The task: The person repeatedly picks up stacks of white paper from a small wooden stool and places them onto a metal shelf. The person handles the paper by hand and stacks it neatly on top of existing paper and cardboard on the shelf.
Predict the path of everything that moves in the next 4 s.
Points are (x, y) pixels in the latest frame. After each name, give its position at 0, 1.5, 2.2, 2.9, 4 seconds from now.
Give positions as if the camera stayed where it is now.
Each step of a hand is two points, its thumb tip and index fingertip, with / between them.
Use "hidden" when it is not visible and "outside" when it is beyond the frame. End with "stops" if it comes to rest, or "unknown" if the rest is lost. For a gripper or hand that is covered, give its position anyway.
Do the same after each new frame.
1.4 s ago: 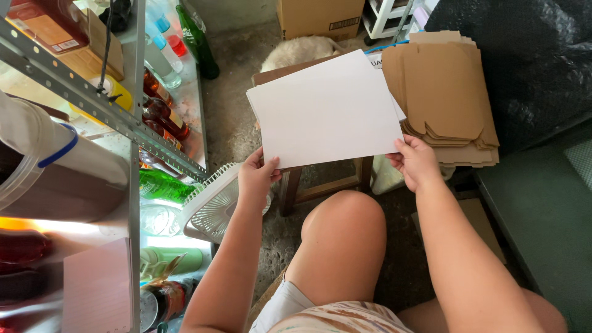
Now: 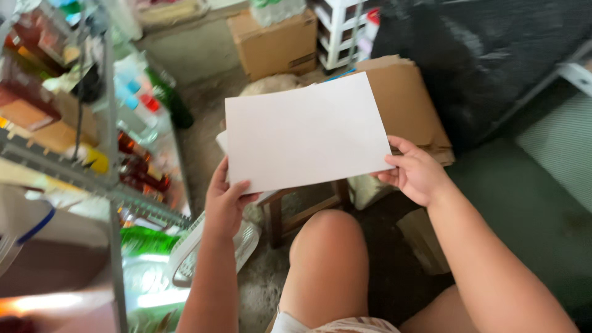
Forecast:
white paper sheet: (305, 134) outside outside outside outside
left hand: (248, 187)/(230, 161) outside outside outside outside
right hand: (386, 163)/(382, 145) outside outside outside outside

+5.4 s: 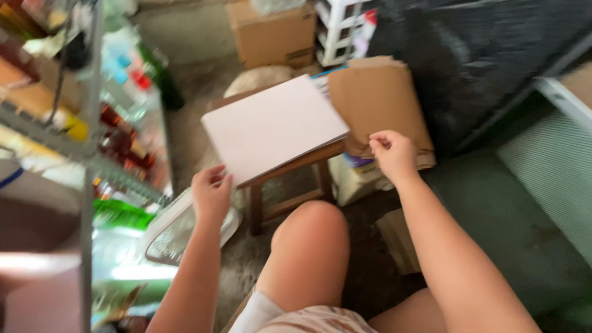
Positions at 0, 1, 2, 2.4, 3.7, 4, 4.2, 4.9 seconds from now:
white paper sheet: (275, 128) (275, 128) (286, 126) (286, 127) (284, 128) (286, 129) (286, 130) (288, 137)
left hand: (231, 180)/(223, 171) (241, 183)/(225, 168) (241, 186)/(226, 170) (266, 193)/(263, 190) (231, 168)/(216, 155) (230, 167)/(215, 152) (229, 168)/(215, 153) (229, 180)/(219, 168)
right hand: (372, 144)/(369, 139) (341, 138)/(351, 129) (348, 132)/(352, 124) (322, 150)/(320, 150) (344, 123)/(347, 127) (346, 135)/(350, 139) (347, 140)/(351, 144) (348, 150)/(349, 147)

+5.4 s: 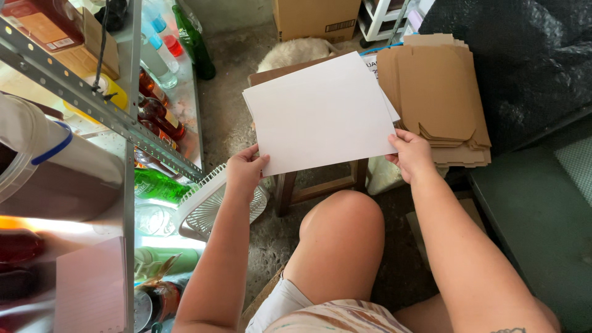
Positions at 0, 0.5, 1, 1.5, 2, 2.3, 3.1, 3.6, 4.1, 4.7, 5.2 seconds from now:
white paper sheet: (321, 116) (325, 114) (336, 123) (524, 125) outside hidden outside outside outside outside outside
left hand: (267, 160)/(259, 151) (268, 159)/(259, 142) (269, 158)/(262, 133) (385, 152)/(383, 99) outside outside outside outside outside outside outside
right hand: (388, 135)/(392, 131) (386, 136)/(390, 135) (406, 155)/(406, 141) outside outside outside outside outside outside outside outside

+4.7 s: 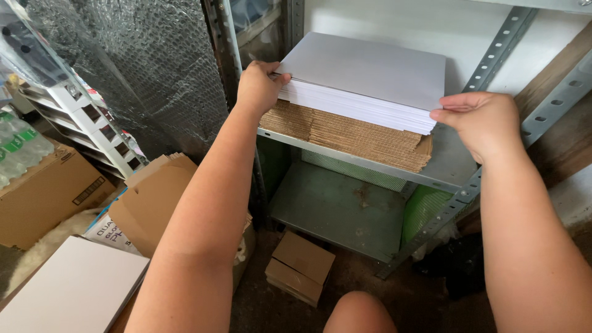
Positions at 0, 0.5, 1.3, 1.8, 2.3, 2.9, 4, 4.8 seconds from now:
white paper sheet: (365, 69) (365, 70) (289, 84) (289, 84) (289, 84) (289, 84) hidden hidden
left hand: (294, 74)/(281, 64) (290, 76)/(281, 66) (245, 204)/(242, 188) outside outside outside outside outside
right hand: (432, 119)/(441, 107) (438, 118)/(440, 113) (426, 137)/(437, 113) (328, 222)/(326, 221) (298, 298)/(297, 289) (292, 306)/(289, 293) (138, 278)/(139, 258) (148, 285)/(142, 259)

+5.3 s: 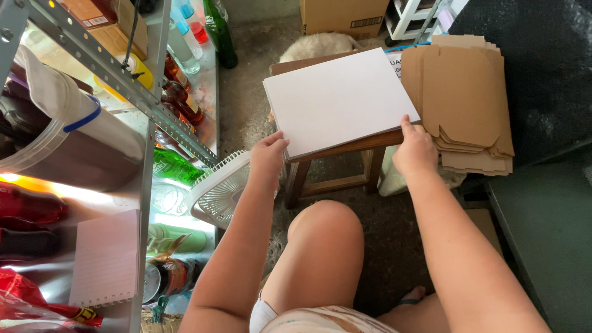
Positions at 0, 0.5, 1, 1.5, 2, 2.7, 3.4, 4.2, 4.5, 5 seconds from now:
white paper sheet: (339, 103) (340, 100) (341, 100) (340, 100) (339, 100) (341, 104) (339, 106) (340, 110) (367, 118) (545, 159)
left hand: (289, 146)/(280, 136) (293, 142)/(275, 130) (291, 142)/(275, 126) (291, 144)/(275, 127) (292, 143)/(274, 125) (280, 144)/(271, 128) (283, 149)/(272, 134) (280, 146)/(267, 127) (297, 141)/(287, 116) (433, 147)/(438, 99)
right hand: (400, 152)/(407, 123) (396, 153)/(408, 124) (321, 156)/(318, 153) (384, 130)/(379, 132) (414, 109)/(413, 115) (412, 139)/(417, 142) (407, 138)/(406, 135) (406, 137)/(406, 126) (445, 155)/(447, 140) outside

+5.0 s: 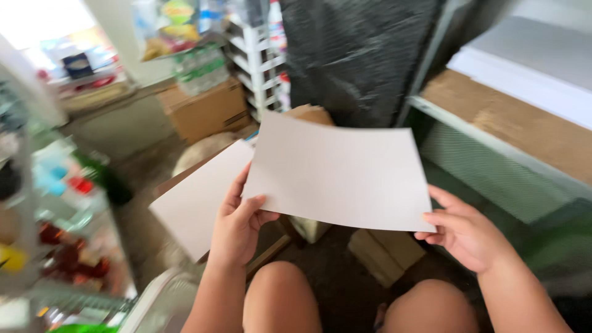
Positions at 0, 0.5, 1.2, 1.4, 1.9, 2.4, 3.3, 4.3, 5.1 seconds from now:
white paper sheet: (338, 176) (552, 85) outside outside outside outside outside outside outside
left hand: (264, 202)/(257, 169) (431, 109)/(419, 66) (502, 31)/(503, 17) (512, 32)/(502, 18) (513, 36)/(504, 24) (504, 42)/(493, 33) (496, 52)/(477, 44) (492, 54)/(481, 47) (483, 81)/(488, 49)
right hand: (427, 222)/(418, 192) outside outside outside outside outside outside outside outside

